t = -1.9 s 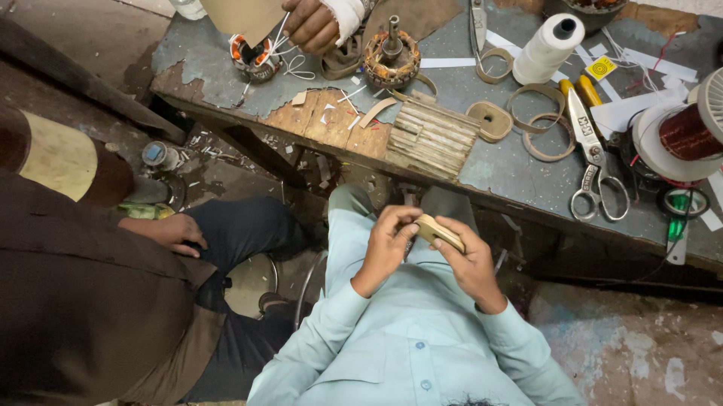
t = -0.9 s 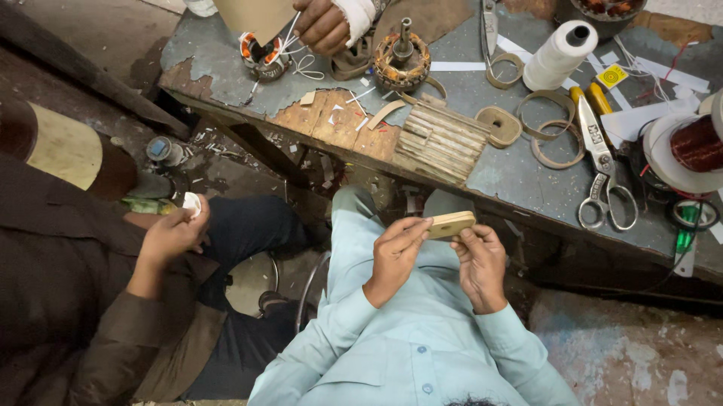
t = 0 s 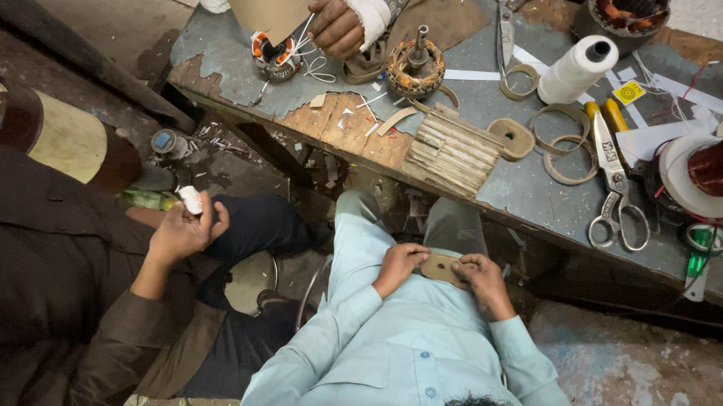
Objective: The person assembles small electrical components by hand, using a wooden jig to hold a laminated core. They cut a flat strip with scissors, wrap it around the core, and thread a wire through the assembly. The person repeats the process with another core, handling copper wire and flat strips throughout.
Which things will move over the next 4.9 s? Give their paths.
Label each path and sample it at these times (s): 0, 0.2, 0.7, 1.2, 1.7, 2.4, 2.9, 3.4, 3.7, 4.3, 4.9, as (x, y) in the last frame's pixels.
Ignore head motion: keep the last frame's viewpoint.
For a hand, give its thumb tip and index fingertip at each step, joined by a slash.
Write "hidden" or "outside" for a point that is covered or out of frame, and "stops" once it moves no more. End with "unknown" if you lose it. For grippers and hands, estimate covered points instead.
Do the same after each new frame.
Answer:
oval wooden block with center hole: (441, 267) (441, 269) (442, 271) (441, 265) (443, 265) (447, 259) (467, 254) outside outside hidden hidden
left hand: (426, 256)/(429, 251) (426, 257)/(426, 253) (429, 255)/(428, 252) (429, 253)/(432, 252) (430, 253)/(431, 251) (432, 244)/(433, 241) (426, 238)/(430, 237) (421, 235)/(425, 233) (423, 236)/(425, 233) (422, 239)/(423, 231) (417, 244)/(425, 245)
right hand: (456, 265)/(459, 262) (456, 265)/(458, 265) (458, 262)/(459, 261) (456, 255)/(452, 250) (454, 256)/(452, 249) (487, 243)/(450, 244) (495, 246)/(472, 241) outside (722, 205)/outside (460, 260)/(451, 257) (468, 256)/(459, 255)

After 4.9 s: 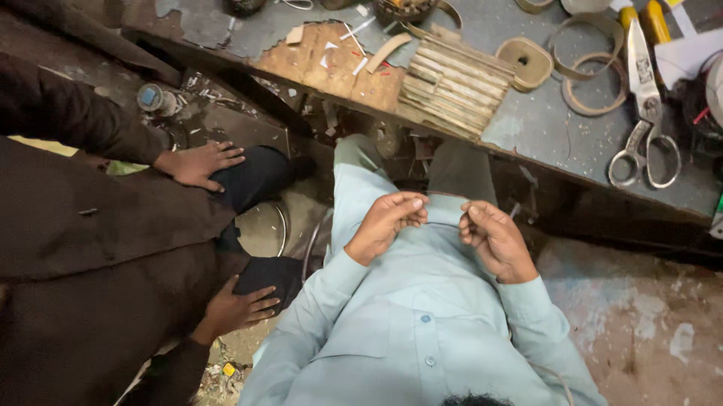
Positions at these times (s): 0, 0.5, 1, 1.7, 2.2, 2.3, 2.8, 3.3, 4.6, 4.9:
thin copper wire piece: (445, 194) (440, 200) (443, 198) (444, 197) (441, 196) (441, 195) (438, 194) (435, 192) (432, 182) (434, 186)
left hand: (416, 202)/(425, 202) (404, 201)/(416, 205) (403, 203)/(415, 209) (401, 202)/(413, 207) (397, 201)/(412, 201) (393, 205)/(407, 204) (389, 202)/(403, 205) (390, 203)/(403, 204) (415, 214)/(417, 209) (398, 209)/(407, 199)

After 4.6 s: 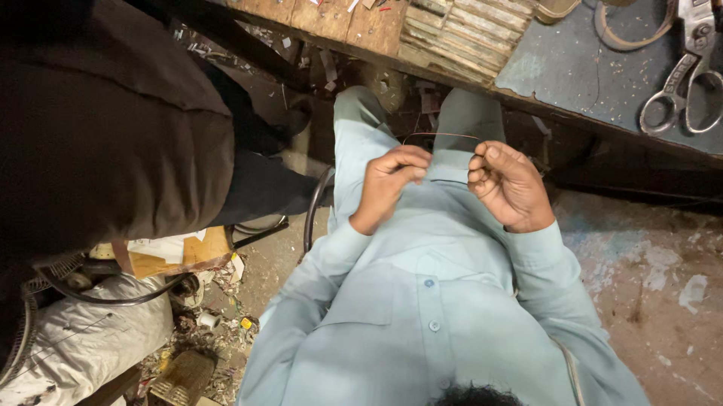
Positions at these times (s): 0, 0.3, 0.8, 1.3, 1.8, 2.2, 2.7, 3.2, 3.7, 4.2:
thin copper wire piece: (443, 134) (445, 138) (446, 141) (518, 128) (552, 97) (552, 84) hidden hidden hidden hidden
ribbed metal motor housing: (467, 32) (467, 32) (467, 32) (467, 32) (507, 40) (496, 45) (497, 49) (484, 52) stops
left hand: (423, 170)/(426, 165) (405, 165)/(415, 154) (397, 147)/(414, 146) (352, 46)/(354, 30) (420, 17)/(425, 8) (427, 29)/(428, 31) (434, 40)/(432, 35) (424, 38)/(418, 35) (423, 47)/(416, 30) (429, 50)/(421, 37)
right hand: (493, 151)/(481, 151) (492, 153)/(479, 153) (494, 151)/(482, 151) (571, 132)/(562, 127) (578, 100)/(572, 92) (577, 91)/(573, 85) (546, 75)/(558, 67) (550, 79)/(560, 72) (548, 81)/(557, 71) (549, 88)/(565, 70)

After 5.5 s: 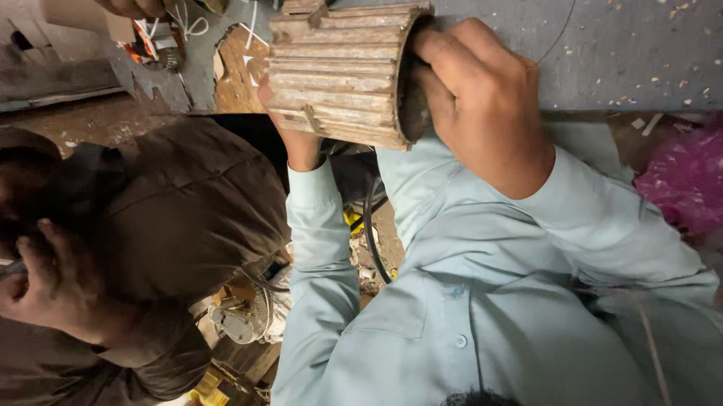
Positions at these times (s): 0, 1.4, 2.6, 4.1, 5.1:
ribbed metal motor housing: (345, 74) (360, 71) (365, 75) (338, 106) (189, 206)
left hand: (307, 82)/(291, 67) (327, 87)/(317, 70) (336, 89)/(326, 66) (221, 141)/(182, 124) outside
right hand: (429, 70)/(421, 51) (431, 81)/(424, 46) (430, 83)/(422, 46) (501, 74)/outside unknown

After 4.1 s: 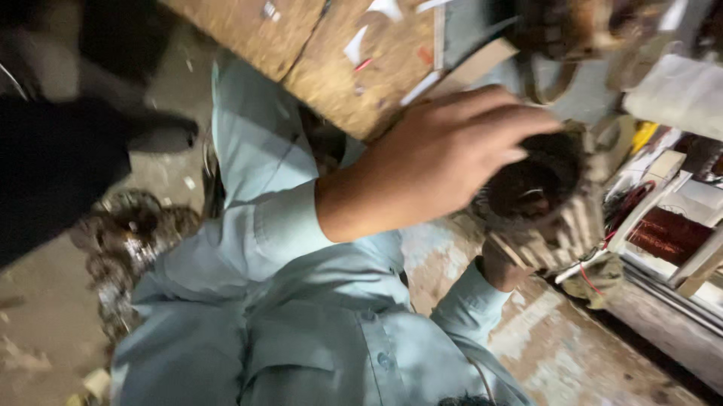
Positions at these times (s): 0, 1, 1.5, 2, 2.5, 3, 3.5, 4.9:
ribbed metal motor housing: (540, 197) (643, 224) stops
curled brown cardboard strip: hidden (692, 212) outside outside outside outside outside (488, 325)
left hand: (520, 150)/(553, 117) outside (644, 399)/(708, 405) (606, 395)/(620, 383) outside (562, 404)/(578, 397) (565, 382)/(603, 365) (447, 328)/(457, 314)
right hand: (513, 218)/(559, 210) (662, 237)/(679, 230) outside/(718, 403) outside (705, 208)/outside outside outside (525, 346)/(514, 334)

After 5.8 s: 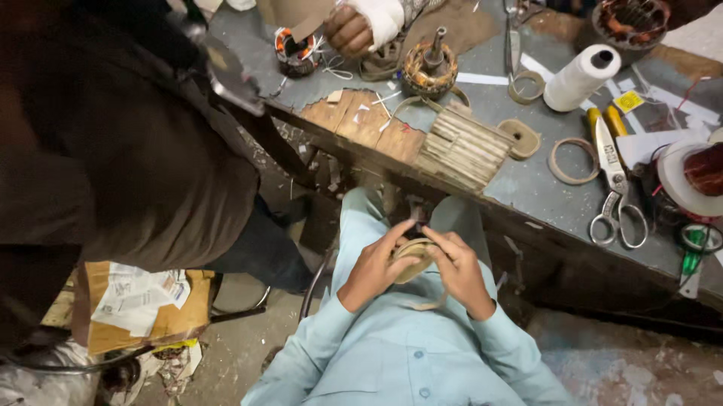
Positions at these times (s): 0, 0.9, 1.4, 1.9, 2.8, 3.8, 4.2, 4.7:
oval wooden block with center hole: (411, 259) (429, 251) (423, 241) (423, 244) (421, 251) (426, 240) (425, 228) (421, 208)
curled brown cardboard strip: (424, 246) (437, 233) (441, 234) (437, 230) (420, 235) (430, 223) (430, 207) (434, 184)
left hand: (418, 256)/(415, 219) (410, 254)/(411, 236) (405, 243)/(408, 236) (413, 257)/(409, 246) (401, 238)/(408, 230) (408, 261)/(415, 216) (419, 251)/(409, 209) (422, 231)/(396, 193)
right hand: (433, 245)/(427, 224) (438, 243)/(439, 229) (445, 254)/(443, 227) (444, 256)/(444, 235) (421, 266)/(441, 233) (432, 264)/(445, 218) (446, 239)/(458, 214) (444, 219)/(449, 211)

